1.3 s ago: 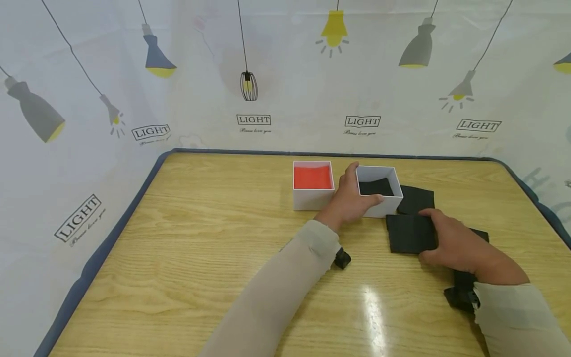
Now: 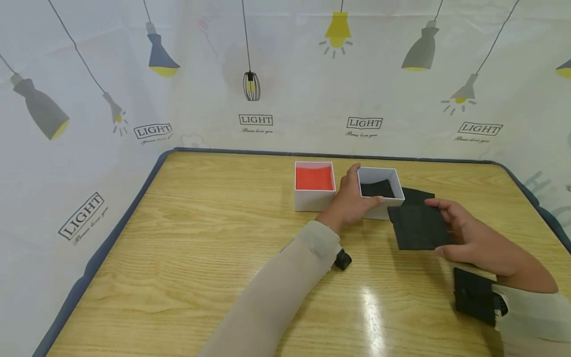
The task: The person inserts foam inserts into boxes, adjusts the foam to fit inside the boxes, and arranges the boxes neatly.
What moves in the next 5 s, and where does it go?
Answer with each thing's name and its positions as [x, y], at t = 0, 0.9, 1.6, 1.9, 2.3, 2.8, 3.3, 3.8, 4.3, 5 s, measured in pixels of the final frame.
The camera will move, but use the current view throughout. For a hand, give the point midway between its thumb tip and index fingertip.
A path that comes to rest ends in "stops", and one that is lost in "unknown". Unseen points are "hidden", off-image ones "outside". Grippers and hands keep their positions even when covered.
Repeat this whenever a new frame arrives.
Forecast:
black square foam insert: [419, 228] [420, 209] [408, 186] [401, 180] [392, 177] [383, 178] [381, 180] stops
right hand: [422, 221] [424, 204] [412, 183] [406, 177] [396, 173] [389, 172] [385, 176] [381, 177] [380, 200] [385, 191]

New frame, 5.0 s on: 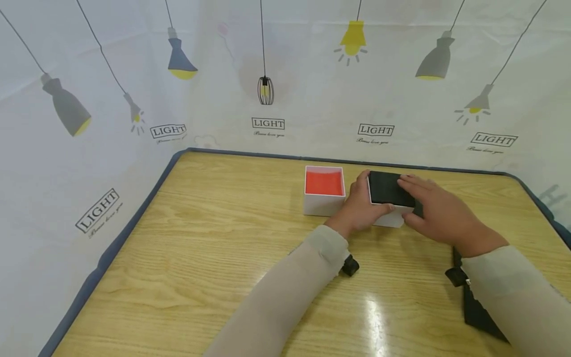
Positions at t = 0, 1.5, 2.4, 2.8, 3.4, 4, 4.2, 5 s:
right hand: [395, 198] [375, 199] [375, 202] [376, 204] [391, 202] [392, 206] [391, 208] [389, 212]

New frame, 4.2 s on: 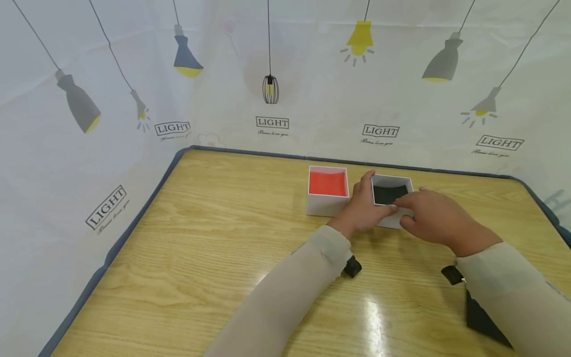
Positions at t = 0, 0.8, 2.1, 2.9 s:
right hand: [394, 210] [392, 214] [443, 217] [478, 253]

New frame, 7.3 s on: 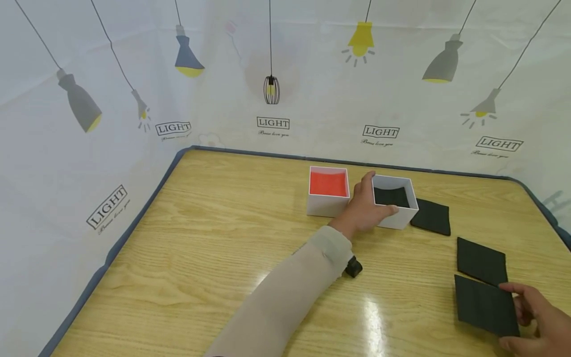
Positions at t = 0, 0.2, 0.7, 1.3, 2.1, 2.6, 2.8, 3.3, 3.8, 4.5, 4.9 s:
black square foam insert: hidden [483, 297] [470, 276] [451, 254] [434, 219] [428, 203] [422, 199] [408, 192] [397, 190] stops

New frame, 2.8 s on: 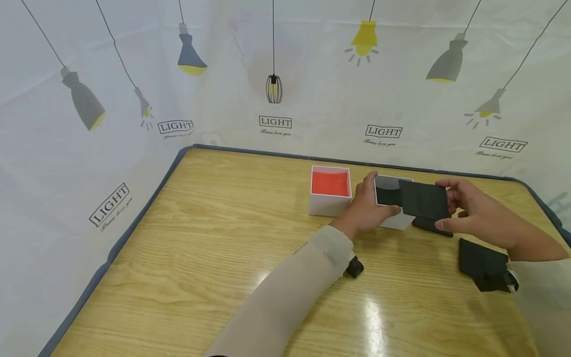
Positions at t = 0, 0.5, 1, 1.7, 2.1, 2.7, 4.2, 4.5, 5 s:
black square foam insert: [425, 199] [411, 192] [399, 190] [396, 190] [396, 192] stops
right hand: [429, 199] [414, 192] [405, 189] [400, 191] [402, 192] [394, 213] [389, 211] [404, 203] [439, 209]

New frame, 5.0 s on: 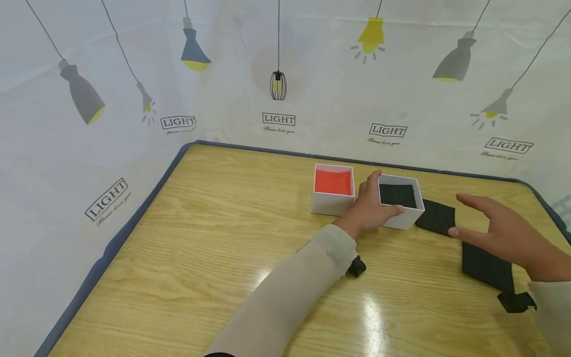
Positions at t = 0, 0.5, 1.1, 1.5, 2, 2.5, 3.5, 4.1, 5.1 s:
black square foam insert: [486, 266] [486, 266] [486, 266] [486, 266] [482, 268] [478, 259] [468, 239] [446, 221] [409, 198]
right hand: [443, 210] [472, 232] [487, 260] [488, 266] [488, 264] unknown

